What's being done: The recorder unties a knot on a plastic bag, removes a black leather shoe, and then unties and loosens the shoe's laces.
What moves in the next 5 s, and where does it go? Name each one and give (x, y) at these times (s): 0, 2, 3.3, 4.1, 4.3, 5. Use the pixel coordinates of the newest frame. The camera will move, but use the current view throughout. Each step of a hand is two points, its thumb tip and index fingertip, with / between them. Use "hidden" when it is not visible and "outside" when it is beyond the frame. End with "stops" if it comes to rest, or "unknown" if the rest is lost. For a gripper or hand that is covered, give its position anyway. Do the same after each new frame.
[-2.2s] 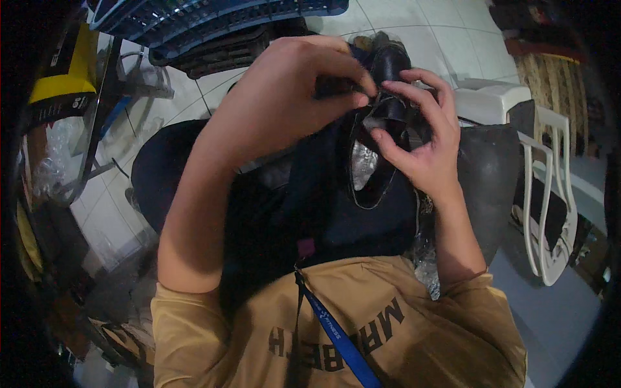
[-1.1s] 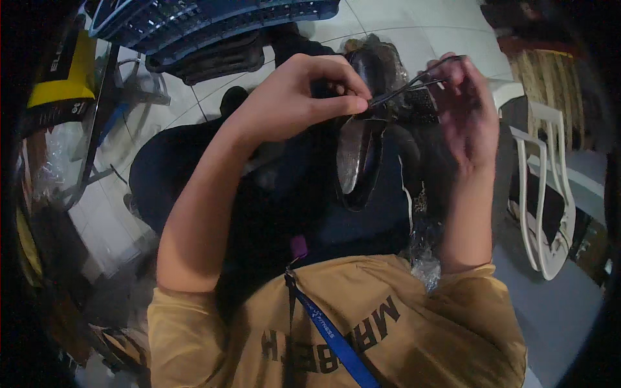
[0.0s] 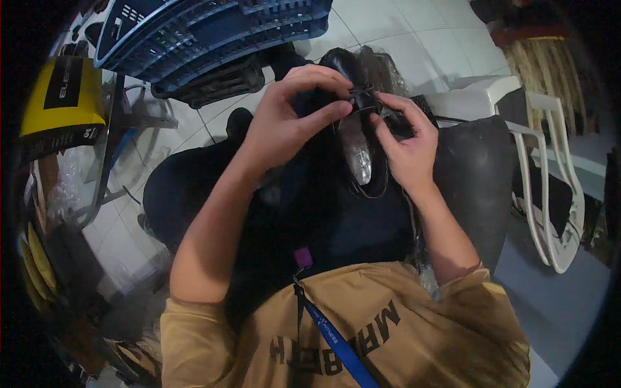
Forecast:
black leather lace-up shoe: (359, 118) (337, 69) (357, 125) stops
left hand: (348, 112)/(345, 103) (355, 103)/(350, 93) (356, 107)/(354, 93) (352, 96)/(353, 91) (352, 95)/(352, 92) (347, 90)/(348, 88)
right hand: (373, 118)/(380, 97) (198, 153)/(214, 135) (366, 108)/(369, 97) (365, 101)/(369, 81) (370, 84)/(373, 52) (368, 74)/(383, 40)

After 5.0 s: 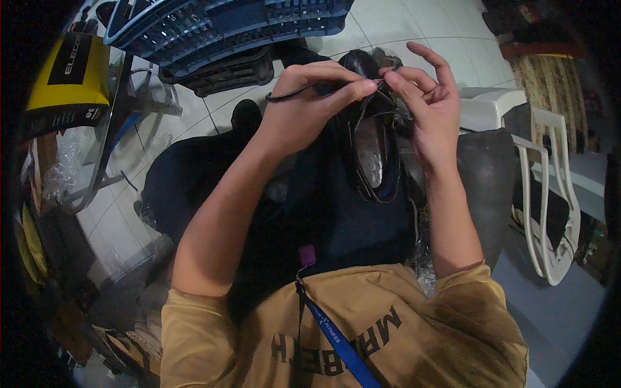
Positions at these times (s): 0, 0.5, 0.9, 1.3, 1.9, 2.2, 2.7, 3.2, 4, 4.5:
black leather lace-up shoe: (370, 124) (370, 123) (367, 124) (368, 122) (374, 128) (374, 125) (373, 128) (372, 126) (364, 127) (355, 119)
left hand: (366, 90)/(367, 88) (366, 89)/(366, 83) (364, 83)/(363, 81) (219, 4)/outside (381, 107)/(382, 77) (379, 95)/(376, 73) (374, 98)/(380, 87) (378, 100)/(379, 87) (377, 97)/(374, 86) (364, 79)/(361, 71)
right hand: (388, 77)/(404, 45) (392, 80)/(411, 44) (383, 90)/(405, 40) (383, 95)/(409, 48) (393, 95)/(413, 56) (401, 98)/(417, 59) (398, 103)/(423, 63) (392, 104)/(408, 65) (393, 128)/(404, 98) (415, 178)/(423, 174)

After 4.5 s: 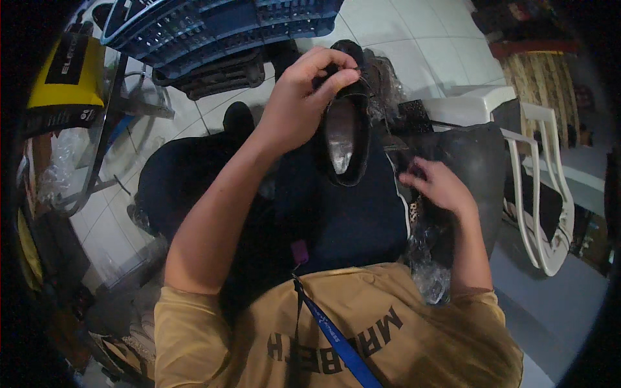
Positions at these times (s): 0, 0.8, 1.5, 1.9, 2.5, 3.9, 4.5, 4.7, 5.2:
left hand: (354, 75)/(351, 69) (361, 88)/(354, 79) (358, 93)/(352, 84) (361, 95)/(357, 84) (362, 93)/(359, 82) (354, 85)/(349, 81) (356, 85)/(347, 82) (355, 86)/(347, 82) (353, 91)/(348, 83)
right hand: (407, 174)/(415, 170) (429, 83)/(420, 65) (490, 93)/(492, 86) (453, 100)/(454, 79) (406, 96)/(395, 73) (491, 128)/(496, 108) (507, 123)/(506, 104) (505, 121)/(502, 101) (515, 117)/(515, 100)

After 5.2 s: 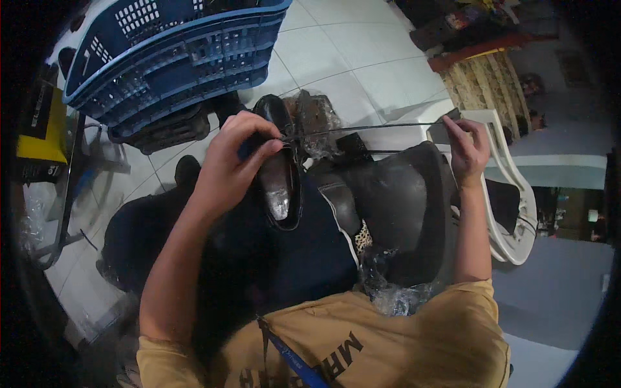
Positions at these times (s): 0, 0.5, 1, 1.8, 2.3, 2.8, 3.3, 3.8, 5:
left hand: (278, 144)/(272, 137) (285, 146)/(282, 135) (282, 150)/(283, 137) (281, 141)/(281, 128) (282, 140)/(281, 128) (280, 138)/(280, 124) (281, 137)/(281, 123) (286, 135)/(282, 121) (279, 129)/(280, 122)
right hand: (449, 131)/(446, 115) (473, 118)/(480, 107) (295, 112)/(296, 116) (295, 79)/(290, 80) (294, 86)/(291, 81) (288, 106)/(283, 97) (280, 112)/(278, 102) (298, 105)/(291, 74) (313, 155)/(307, 142)

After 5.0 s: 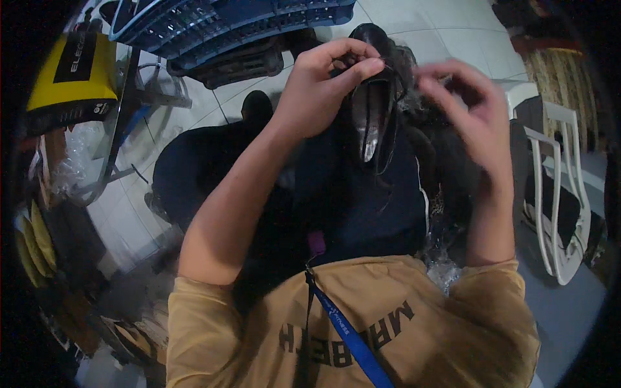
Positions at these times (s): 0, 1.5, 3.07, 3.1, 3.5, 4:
right hand: (414, 101)/(407, 86) (386, 60)/(379, 27) (385, 114)/(374, 99) (382, 112)/(371, 97) (375, 107)/(363, 91) (405, 130)/(401, 108)

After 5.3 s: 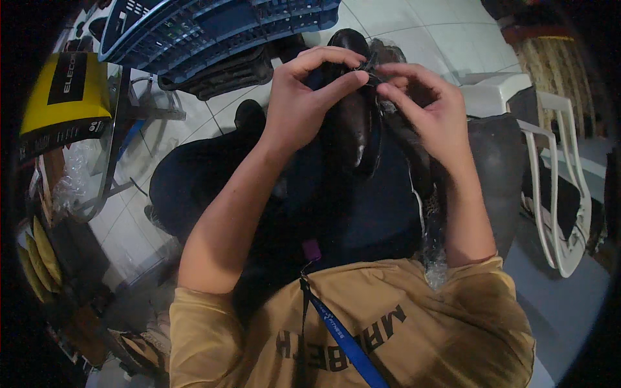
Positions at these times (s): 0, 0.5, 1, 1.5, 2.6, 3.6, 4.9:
left hand: (362, 79)/(357, 68) (359, 71)/(355, 63) (343, 73)/(341, 65) (339, 75)/(337, 68) (363, 86)/(359, 74) (363, 85)/(359, 70) (358, 84)/(360, 64)
right hand: (383, 89)/(382, 64) (457, 135)/(444, 116) (536, 220)/(538, 223) (562, 233)/(562, 220) (385, 85)/(381, 75) (381, 78)/(381, 71) (371, 78)/(375, 74)

